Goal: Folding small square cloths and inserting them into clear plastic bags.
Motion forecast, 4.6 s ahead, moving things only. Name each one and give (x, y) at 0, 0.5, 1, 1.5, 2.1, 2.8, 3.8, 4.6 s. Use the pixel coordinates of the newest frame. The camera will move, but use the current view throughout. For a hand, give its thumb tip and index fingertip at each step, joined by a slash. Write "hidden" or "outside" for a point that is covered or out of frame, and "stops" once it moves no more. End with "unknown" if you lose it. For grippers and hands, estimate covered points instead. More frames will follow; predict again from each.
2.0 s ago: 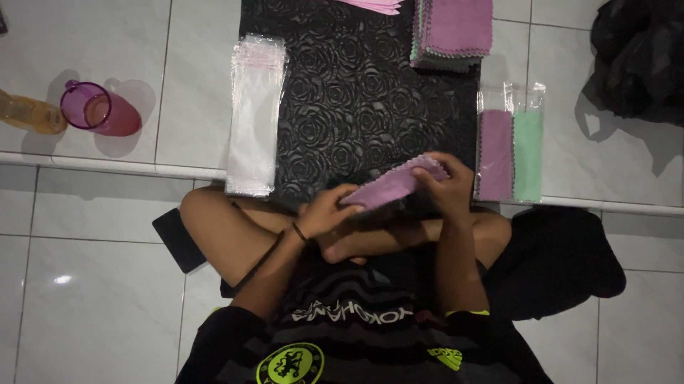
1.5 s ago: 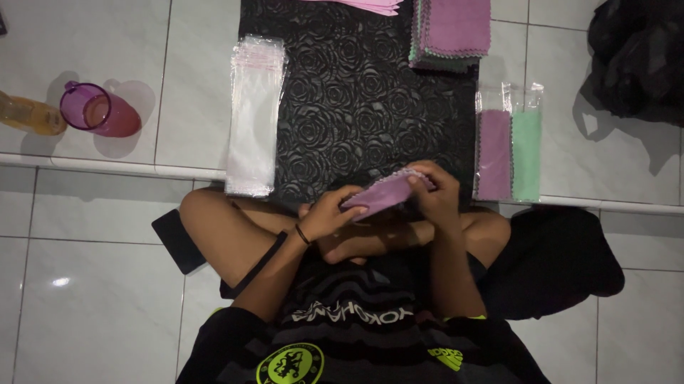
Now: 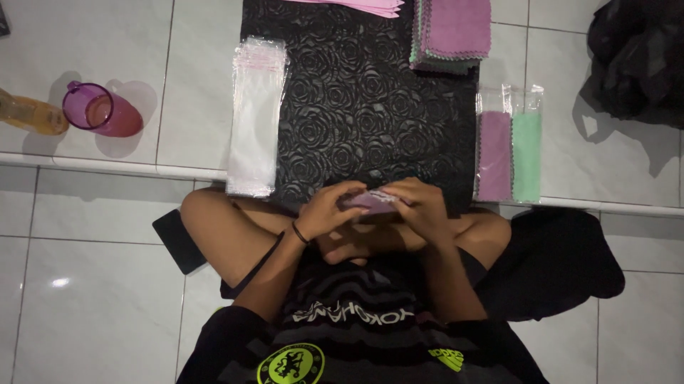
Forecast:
pink cloth with zigzag edges: (371, 202) (377, 203) (386, 216) (434, 212) (436, 209) (437, 170) (464, 153) (468, 150)
clear plastic bag: (369, 203) (373, 204) (387, 214) (444, 207) (454, 199) (445, 152) (467, 141) (469, 141)
left hand: (362, 213)/(365, 186) (365, 222)/(365, 188) (368, 235)/(373, 197) (379, 239)/(365, 234) (392, 236)/(386, 234) (400, 196)/(393, 201) (441, 184)/(442, 152) (446, 179)/(446, 149)
right hand: (387, 201)/(383, 190) (385, 220)/(388, 194) (398, 246)/(399, 227) (469, 310)/(436, 205) (415, 216)/(424, 198) (402, 202)/(409, 188) (458, 198)/(474, 197) (460, 194)/(477, 196)

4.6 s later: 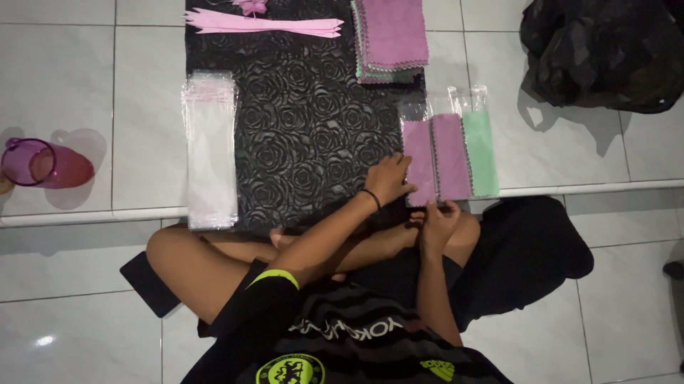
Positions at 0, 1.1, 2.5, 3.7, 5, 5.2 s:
pink cloth with zigzag edges: (419, 162) (403, 166) stops
clear plastic bag: (418, 154) (402, 156) stops
pink cloth with zigzag edges: (393, 29) (393, 29) (365, 25) (318, 155) (320, 161) (320, 165)
left hand: (412, 188)/(408, 159) (303, 171)/(290, 156) (298, 170)/(286, 156) (299, 176)/(290, 151) (290, 177)/(291, 172) (290, 174)/(285, 167)
right hand: (428, 201)/(444, 201) (373, 86)/(382, 59) (375, 62)/(386, 27) (361, 160)/(362, 144) (358, 170)/(353, 162) (360, 169)/(362, 158)

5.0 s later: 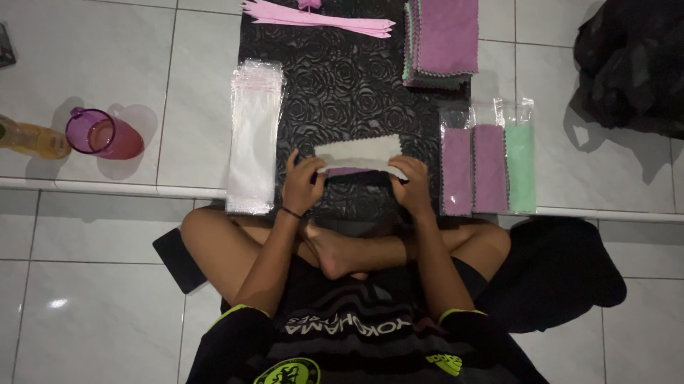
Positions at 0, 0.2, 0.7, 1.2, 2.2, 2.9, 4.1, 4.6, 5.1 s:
left hand: (323, 170)/(324, 166) (324, 168)/(319, 160) (323, 167)/(324, 162) (321, 165)/(323, 159) (318, 162)/(319, 156) (319, 166)/(320, 155) (284, 141)/(283, 132) (255, 121)/(254, 122) (259, 119)/(257, 122)
right hand: (391, 170)/(387, 161) (392, 169)/(396, 159) (392, 165)/(390, 156) (384, 165)/(388, 145) (380, 166)/(388, 144) (313, 184)/(322, 155) (359, 164)/(371, 141) stops

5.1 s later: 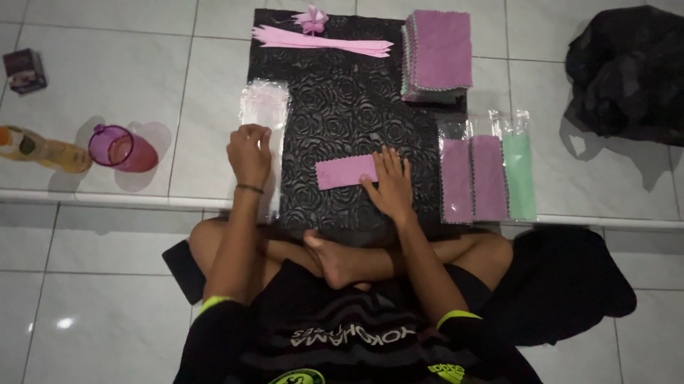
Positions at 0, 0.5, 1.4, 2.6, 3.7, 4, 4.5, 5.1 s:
clear plastic bag: (262, 147) (360, 201) (370, 219) (372, 224) (375, 215) stops
left hand: (268, 133)/(267, 135) (360, 202)/(361, 198) (357, 220)/(356, 220) (362, 235)/(355, 213) (319, 215)/(304, 189) (318, 211)/(307, 190) (326, 212)/(310, 190) (335, 213)/(330, 206)
right hand: (361, 178)/(375, 154) (403, 208)/(386, 190) (383, 220)/(381, 221) (386, 221)/(387, 221) (436, 204)/(434, 209) (434, 205)/(429, 210) (433, 208)/(428, 214) (443, 208)/(437, 212)

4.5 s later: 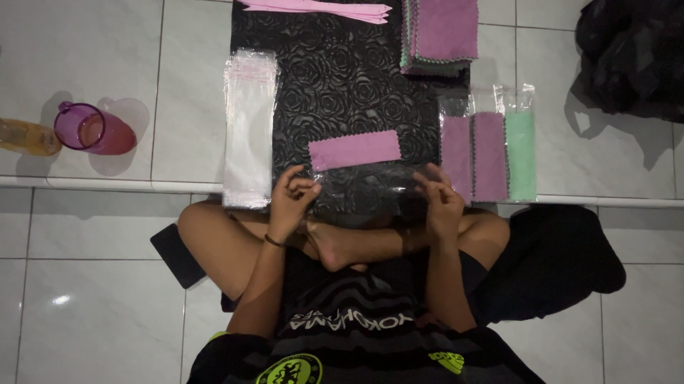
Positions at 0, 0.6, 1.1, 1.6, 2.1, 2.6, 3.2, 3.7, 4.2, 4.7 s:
clear plastic bag: (370, 189) (373, 189) (370, 188) (369, 187) (372, 189) (370, 186) (360, 204) (354, 200) (318, 195) (309, 198)
left hand: (319, 189)/(302, 166) (329, 190)/(324, 182) (315, 182)/(309, 176) (309, 182)/(303, 174) (321, 194)/(304, 173) (357, 210)/(330, 170) (364, 227)/(361, 184) (345, 214)/(340, 188) (316, 208)/(306, 183) (310, 210)/(300, 186)
right hand: (431, 184)/(425, 190) (441, 183)/(434, 187) (431, 180)/(425, 185) (430, 178)/(424, 178) (435, 180)/(428, 183) (413, 185)/(411, 185) (374, 203)/(373, 202) (389, 191)/(391, 165) (342, 153)/(342, 131) (357, 164)/(359, 145)

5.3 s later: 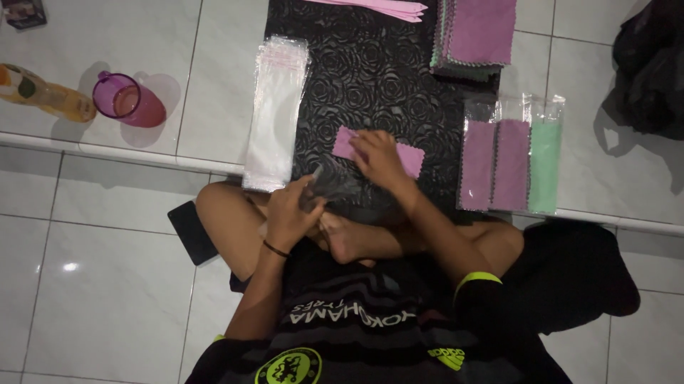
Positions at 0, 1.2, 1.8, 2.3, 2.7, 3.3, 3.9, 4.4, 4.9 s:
pink cloth with zigzag edges: (378, 153) (404, 173) (404, 178) (401, 178) (395, 179) (391, 183) (382, 189) (403, 187) (432, 201)
clear plastic bag: (324, 190) (330, 189) (331, 193) (329, 193) (333, 189) (340, 191) (353, 194) (387, 193) (419, 204)
left hand: (322, 203)/(313, 178) (331, 204)/(331, 175) (334, 205)/(337, 177) (340, 203)/(347, 177) (345, 204)/(347, 171) (353, 198)/(347, 185) (348, 194)/(350, 188) (362, 209)/(364, 188) (391, 220)/(392, 198)
right hand: (356, 157)/(348, 142) (377, 177)/(372, 174) (376, 182)/(369, 181) (372, 188)/(367, 184) (375, 190)/(374, 169) (385, 184)/(381, 176) (399, 196)/(390, 181) (425, 184)/(438, 158) (459, 186)/(468, 182)

